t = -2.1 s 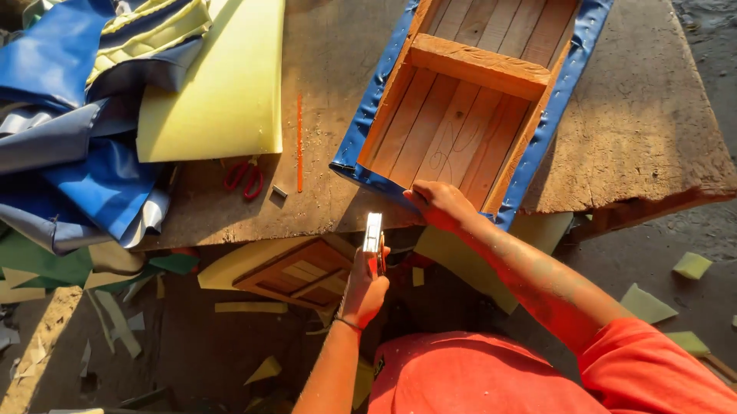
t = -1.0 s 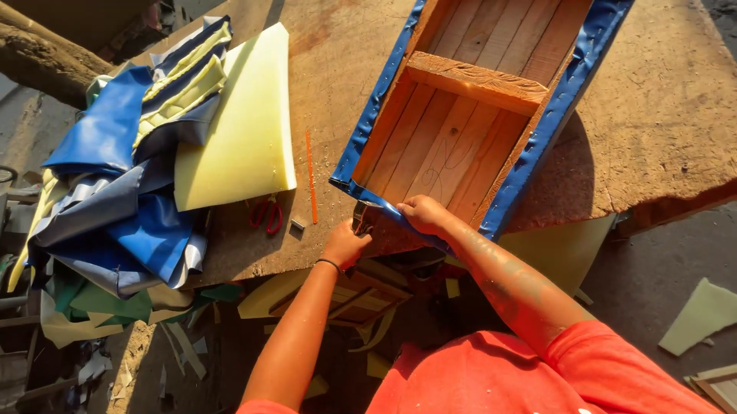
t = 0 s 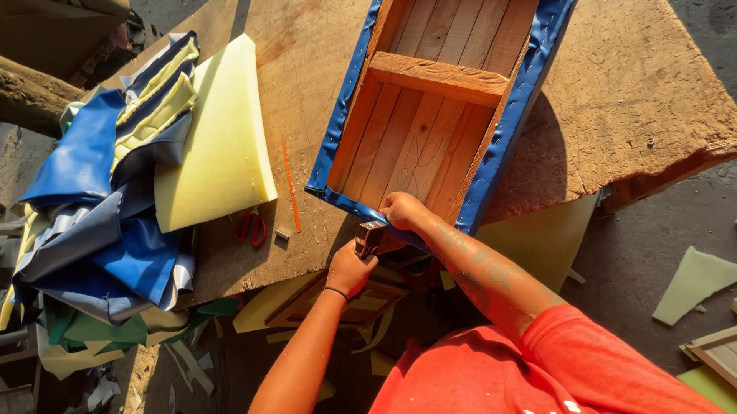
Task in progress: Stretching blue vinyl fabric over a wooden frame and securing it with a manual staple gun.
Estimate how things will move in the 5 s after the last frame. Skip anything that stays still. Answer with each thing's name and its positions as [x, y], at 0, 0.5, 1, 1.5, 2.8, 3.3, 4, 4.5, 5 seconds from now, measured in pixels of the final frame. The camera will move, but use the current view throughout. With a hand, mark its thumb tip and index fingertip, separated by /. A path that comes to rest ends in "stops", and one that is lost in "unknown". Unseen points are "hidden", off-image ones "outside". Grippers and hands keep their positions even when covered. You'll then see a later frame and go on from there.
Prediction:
wooden seat frame covered in blue vinyl: [440, 87] [441, 91] [440, 88] [441, 86] [453, 99] [452, 105] [488, 118] [465, 117] [466, 115]
metal manual staple gun: [367, 239] [387, 258] [403, 269] [395, 281] [297, 245] stops
left hand: [375, 256]/[371, 255] [387, 279]/[386, 275] [409, 292]/[405, 284] [404, 299]/[399, 297] [387, 256]/[381, 223] [389, 238]/[390, 221] [461, 263]/[450, 245] [425, 248]/[423, 245] [439, 229]/[435, 233]

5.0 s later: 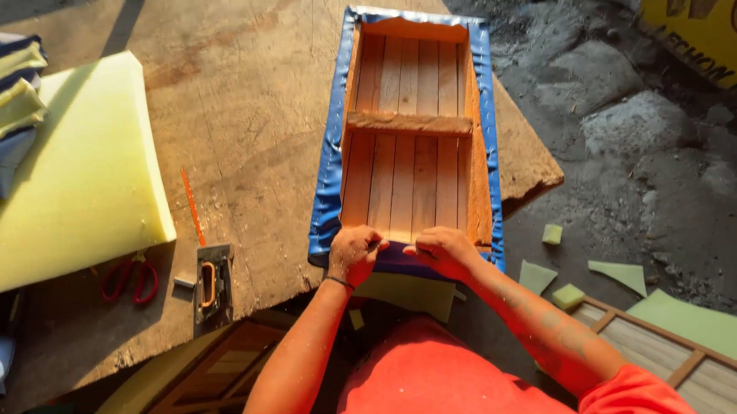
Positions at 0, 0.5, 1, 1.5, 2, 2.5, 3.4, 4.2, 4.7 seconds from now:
wooden seat frame covered in blue vinyl: [409, 136] [402, 132] [413, 128] [422, 129] [429, 134] [430, 135] [429, 135] [433, 134] [440, 135]
metal manual staple gun: [213, 285] [213, 285] [216, 277] [267, 291] [352, 264] [372, 269] [408, 282] [437, 296] [403, 325]
left hand: [385, 240]/[383, 244] [382, 236]/[375, 237] [259, 274]/[233, 270] [286, 304]/[289, 303] [364, 288]/[353, 287] [385, 290]/[374, 289] [415, 299]/[405, 302] [446, 323]/[433, 316] [416, 352]/[407, 349]
right hand: [411, 251]/[426, 256] [391, 245]/[415, 250] [377, 236]/[398, 245] [373, 235]/[389, 242] [382, 232]/[387, 231] [393, 228]/[384, 220] [393, 224]/[385, 218] [398, 226]/[386, 223] [392, 232]/[388, 227]

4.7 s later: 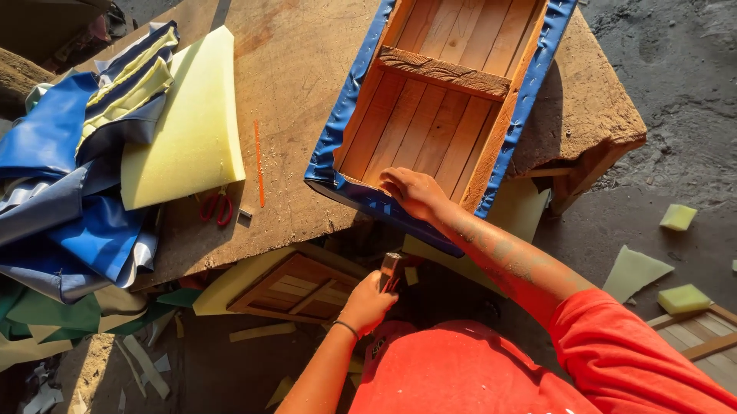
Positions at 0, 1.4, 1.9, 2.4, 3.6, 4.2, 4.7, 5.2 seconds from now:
wooden seat frame covered in blue vinyl: [442, 85] [432, 83] [435, 84] [434, 83] [434, 82] [397, 88] [403, 87] [288, 74]
metal manual staple gun: [390, 273] [320, 202] [330, 204] [335, 211] [323, 200] [258, 219] stops
left hand: [392, 296]/[387, 292] [317, 231]/[325, 221] [331, 229]/[334, 225] [334, 237]/[340, 230] [330, 216]/[326, 218] [293, 177]/[293, 177] [345, 195]/[364, 199] [307, 150]/[322, 139]
right hand: [386, 184]/[383, 179] [349, 168]/[346, 160] [352, 166]/[348, 157] [357, 164]/[353, 154] [358, 161]/[352, 154] [440, 218]/[439, 209] [509, 199]/[530, 178] [292, 200]/[284, 161]

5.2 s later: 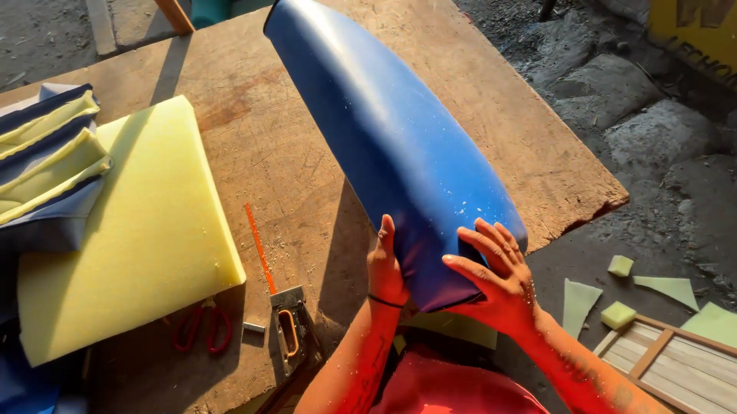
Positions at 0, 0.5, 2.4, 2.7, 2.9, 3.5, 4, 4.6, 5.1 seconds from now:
wooden seat frame covered in blue vinyl: [397, 155] [373, 190] [445, 181] [445, 194] [462, 193] [451, 204] [503, 214] [493, 174] [451, 194]
left hand: [381, 234]/[386, 219] [328, 263]/[343, 267] [311, 207]/[287, 225] [434, 214]/[403, 195] [475, 276]/[479, 249] [370, 285]/[334, 283] [379, 224]/[357, 184] [419, 234]/[384, 218] [481, 151]/[461, 137]
right hand: [440, 301]/[448, 257] [439, 264]/[432, 227] unknown

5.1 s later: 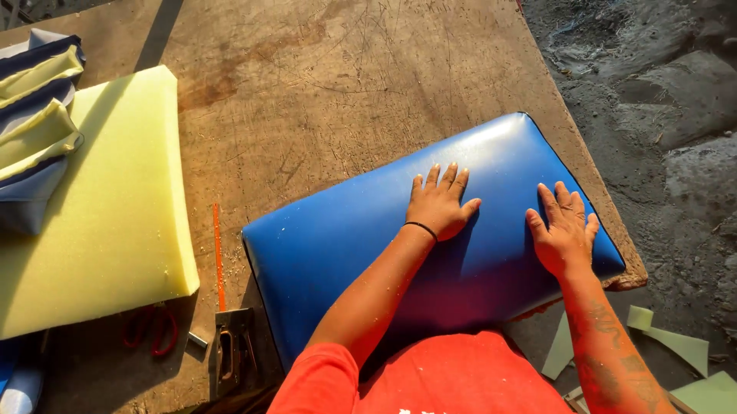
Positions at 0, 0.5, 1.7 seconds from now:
wooden seat frame covered in blue vinyl: [432, 247] [432, 241] [476, 280]
left hand: [480, 201]/[465, 173] [272, 253]/[246, 241] [347, 333]/[310, 326]
right hand: [528, 210]/[542, 187] [594, 204]/[586, 218] [610, 240]/[587, 228]

